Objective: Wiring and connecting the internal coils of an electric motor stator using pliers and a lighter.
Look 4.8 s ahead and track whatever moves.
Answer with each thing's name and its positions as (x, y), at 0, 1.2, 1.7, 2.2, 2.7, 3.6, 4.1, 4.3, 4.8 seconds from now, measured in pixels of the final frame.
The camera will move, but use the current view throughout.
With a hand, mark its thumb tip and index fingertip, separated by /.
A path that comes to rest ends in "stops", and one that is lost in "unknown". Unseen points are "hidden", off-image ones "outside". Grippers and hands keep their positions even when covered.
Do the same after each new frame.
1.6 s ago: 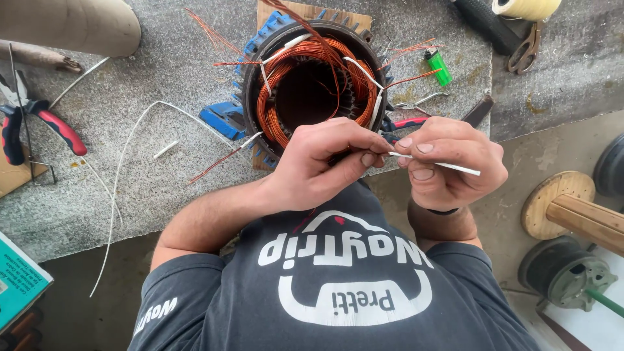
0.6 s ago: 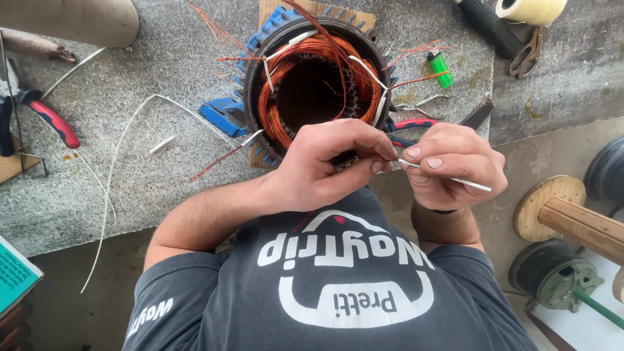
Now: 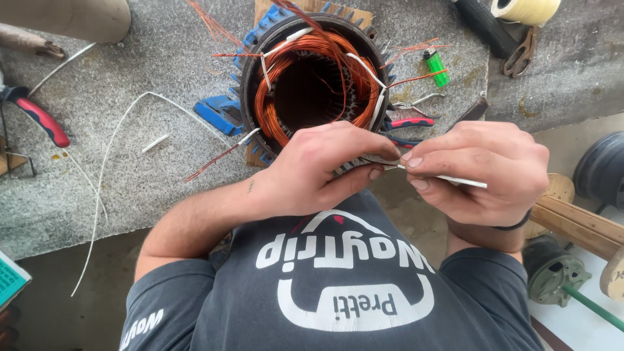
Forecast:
white insulating sleeve: (444, 176) hidden (426, 162) (407, 158) (397, 157) (404, 154) (408, 153) (408, 153) hidden
thin copper lead wire: (390, 165) (405, 157) (392, 158) (394, 157) (386, 155) (385, 151) (395, 146) stops
left hand: (378, 173)/(393, 154) (371, 161)/(396, 149) (369, 156)/(387, 149) (373, 158)/(390, 150) (372, 156)/(381, 144) (362, 154)/(379, 140) (362, 146)/(377, 131) (378, 144)/(394, 131) (382, 132)/(398, 130)
right hand: (409, 170)/(421, 158) (453, 180)/(427, 152) (447, 180)/(448, 156) (441, 183)/(423, 152) (433, 170)/(414, 148) (411, 157)/(403, 147) (415, 162)/(416, 150) (413, 161)/(414, 150) (400, 159)/(409, 151)

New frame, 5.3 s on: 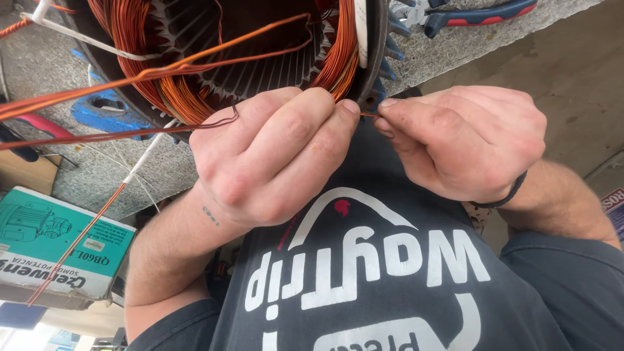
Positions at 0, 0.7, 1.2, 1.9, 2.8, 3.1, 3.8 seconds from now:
white insulating sleeve: hidden (384, 122) (386, 121) (368, 122) (380, 120) (384, 119) (376, 135)
thin copper lead wire: (368, 115) (361, 117) (374, 120) (363, 121) (359, 107) (357, 119) (354, 131)
left hand: (323, 114)/(349, 100) (317, 102)/(338, 94) (330, 115)/(356, 101) (336, 105)/(351, 102) (330, 102)/(344, 93) (327, 101)/(339, 105) (324, 116)/(331, 113)
right hand: (375, 115)/(391, 109) (377, 123)/(398, 105) (378, 115)/(398, 114) (373, 113)/(386, 110) (395, 102)/(389, 88) (403, 113)/(407, 103) (380, 134)/(395, 129)

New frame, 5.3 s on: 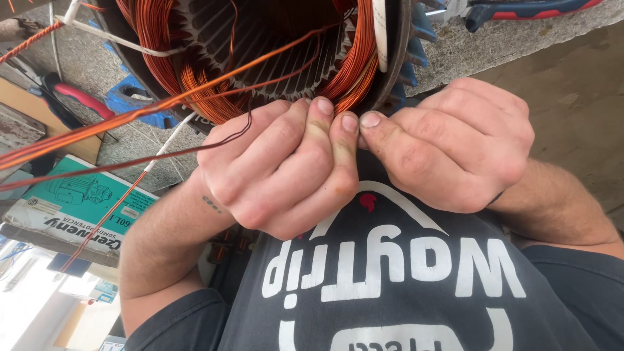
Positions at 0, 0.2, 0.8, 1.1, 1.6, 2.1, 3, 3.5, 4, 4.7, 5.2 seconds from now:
white insulating sleeve: hidden hidden (386, 133) (383, 120) (382, 129) (375, 132) (410, 144) (402, 143) (354, 127) (353, 163) (350, 148)
thin copper lead wire: hidden hidden (341, 129) (361, 120) (363, 131) (351, 133) hidden hidden hidden hidden hidden
small metal needle-nose pliers: hidden hidden hidden hidden hidden hidden hidden hidden outside outside (467, 46)
left hand: (339, 109)/(344, 116) (335, 106)/(342, 108) (324, 98)/(333, 113) (343, 100)/(342, 106) (336, 115)/(343, 118) (318, 125)/(336, 132) (334, 117)/(344, 124) (338, 120)/(349, 115) (331, 120)/(343, 111) (343, 154)/(365, 140) (346, 160)/(355, 132)
right hand: (363, 123)/(374, 121) (365, 129)/(377, 112) (402, 147)/(432, 125) (402, 121)/(410, 114) (395, 124)/(403, 120) (396, 124)/(396, 123) (404, 135)/(446, 99) (393, 152)/(416, 136) outside outside (460, 57)/(432, 31)

